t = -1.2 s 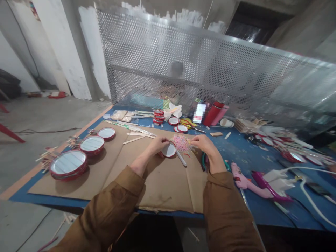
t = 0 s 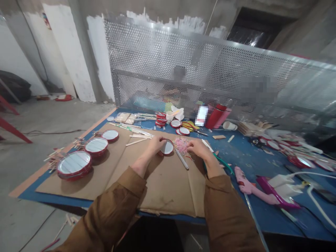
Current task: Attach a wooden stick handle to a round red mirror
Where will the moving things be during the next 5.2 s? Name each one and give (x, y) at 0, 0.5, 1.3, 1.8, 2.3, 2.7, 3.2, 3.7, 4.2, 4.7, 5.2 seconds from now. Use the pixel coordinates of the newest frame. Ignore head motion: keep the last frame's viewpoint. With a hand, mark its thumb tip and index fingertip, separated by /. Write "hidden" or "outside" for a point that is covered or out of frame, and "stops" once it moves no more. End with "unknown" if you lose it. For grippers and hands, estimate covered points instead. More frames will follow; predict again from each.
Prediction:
small round red mirror: (166, 148) (168, 148) (168, 149) (169, 149) (169, 150) (169, 149) (170, 150) (176, 153) (171, 147) (173, 157) (172, 146)
green-handled pliers: (215, 157) (208, 157) (215, 149) (212, 151) (213, 154) stops
left hand: (165, 142)/(167, 142) (166, 142)/(168, 143) (168, 143)/(170, 143) (167, 143)/(169, 143) (168, 144)/(170, 144) (168, 144)/(170, 143) (169, 143)/(171, 144) (178, 145)/(176, 141) (173, 143)/(172, 144) (177, 151)/(173, 149) (171, 139)/(169, 141)
right hand: (190, 150)/(190, 151) (206, 151)/(210, 155) (214, 153)/(215, 157) (210, 157)/(208, 154) (211, 158)/(207, 158) (211, 149)/(209, 150) (199, 152)/(198, 155) (173, 139)/(176, 141) (171, 141)/(173, 142) (176, 137)/(179, 139) (176, 137)/(178, 139)

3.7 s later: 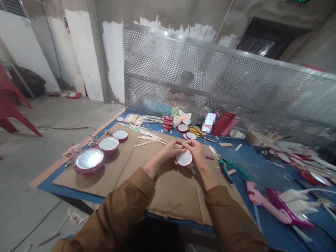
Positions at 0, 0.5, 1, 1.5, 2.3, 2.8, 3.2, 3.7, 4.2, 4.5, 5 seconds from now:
small round red mirror: (184, 157) (179, 151) (181, 161) (180, 150) (177, 144) (178, 143) (177, 148) (179, 153) (175, 145) (169, 142) (171, 146)
left hand: (186, 150)/(184, 145) (181, 147)/(180, 148) (186, 155)/(181, 153) (179, 143)/(177, 145) (172, 140)/(173, 139) (173, 138)/(172, 138) (177, 142)/(173, 141) (179, 148)/(182, 149) (170, 142)/(171, 141) (166, 137)/(166, 138) (168, 140)/(168, 141)
right hand: (182, 144)/(184, 146) (180, 145)/(181, 146) (185, 142)/(187, 144) (185, 141)/(186, 144) (176, 150)/(178, 152) (179, 146)/(183, 148) (183, 144)/(184, 141) (182, 148)/(179, 144) (188, 135)/(186, 139) (191, 127)/(188, 128) (186, 118)/(186, 115)

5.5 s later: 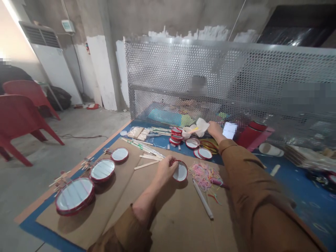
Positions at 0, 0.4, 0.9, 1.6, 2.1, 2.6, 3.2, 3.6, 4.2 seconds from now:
small round red mirror: (180, 172) (179, 172) (180, 173) (177, 169) (177, 167) (177, 165) (166, 153) (168, 154) (170, 155)
crumpled white tissue: (200, 127) (195, 113) (158, 122) stops
patterned paper cup: (200, 134) (200, 134) (199, 130) (213, 126) (111, 159) (181, 134) (187, 152) stops
right hand: (208, 126)/(206, 126) (204, 113)/(202, 111) (205, 131)/(202, 132) (225, 127)/(223, 129) (124, 169)/(132, 169) (176, 140)/(181, 140) (190, 151)/(194, 157) (194, 157)/(196, 154) (202, 173)/(203, 175)

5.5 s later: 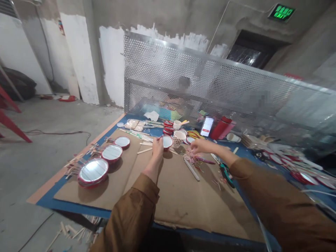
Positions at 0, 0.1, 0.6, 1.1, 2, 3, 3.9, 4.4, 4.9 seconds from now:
bunch of colorful rubber bands: (193, 153) (193, 156) (196, 147) (190, 142) (193, 151) (191, 154) (195, 151) (192, 149) (192, 155)
right hand: (194, 151)/(192, 151) (190, 159)/(186, 155) (194, 139)/(195, 140) (189, 135)/(188, 137) (195, 142)/(196, 146) (189, 156)/(189, 155) (195, 147)/(195, 150) (194, 140)/(191, 142) (191, 153)/(191, 155)

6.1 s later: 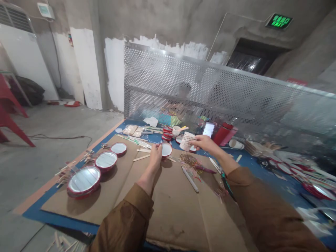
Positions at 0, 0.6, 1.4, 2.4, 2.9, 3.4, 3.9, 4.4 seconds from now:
small round red mirror: (166, 150) (167, 151) (169, 155) (177, 163) stops
patterned paper cup: (187, 142) (191, 130) (191, 132) (193, 133) stops
left hand: (161, 145)/(162, 145) (163, 145)/(163, 148) (166, 150)/(167, 150) (175, 156)/(177, 157) stops
right hand: (188, 142)/(190, 146) (191, 132)/(190, 132) (192, 134)/(191, 130) (181, 156)/(179, 156) (180, 156)/(178, 156) (179, 155)/(179, 154) stops

